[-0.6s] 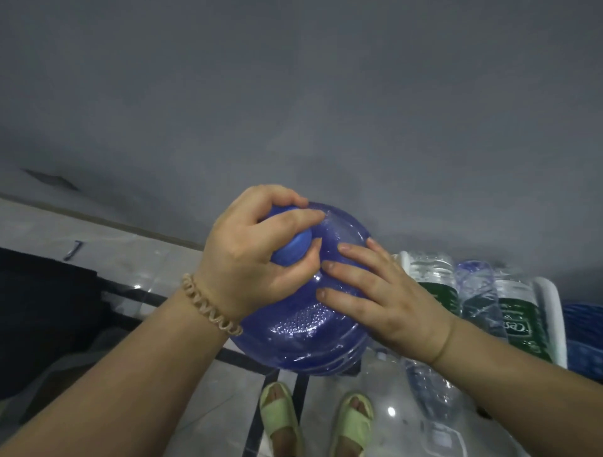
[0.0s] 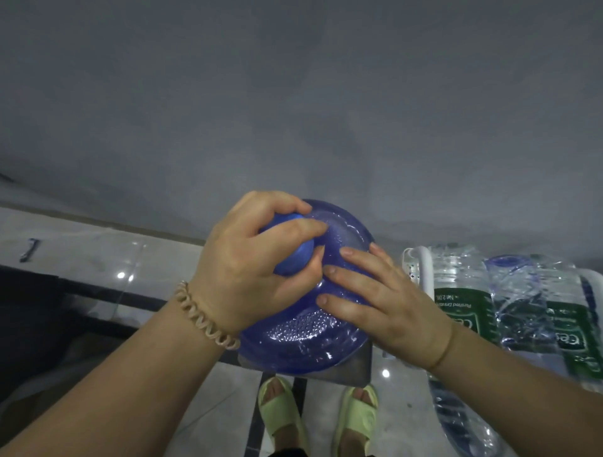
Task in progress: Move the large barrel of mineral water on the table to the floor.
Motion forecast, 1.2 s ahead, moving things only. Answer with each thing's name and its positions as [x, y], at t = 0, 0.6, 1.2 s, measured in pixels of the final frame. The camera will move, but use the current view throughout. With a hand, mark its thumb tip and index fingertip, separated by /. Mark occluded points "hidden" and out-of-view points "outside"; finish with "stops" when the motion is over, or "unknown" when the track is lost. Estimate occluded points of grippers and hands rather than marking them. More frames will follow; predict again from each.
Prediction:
large blue water barrel: [303, 285] [319, 281] [342, 302]
left hand: [317, 241]/[313, 222] [337, 242]/[333, 226] [381, 275]/[378, 262]
right hand: [341, 294]/[321, 284] [355, 291]/[339, 282] [387, 315]/[369, 304]

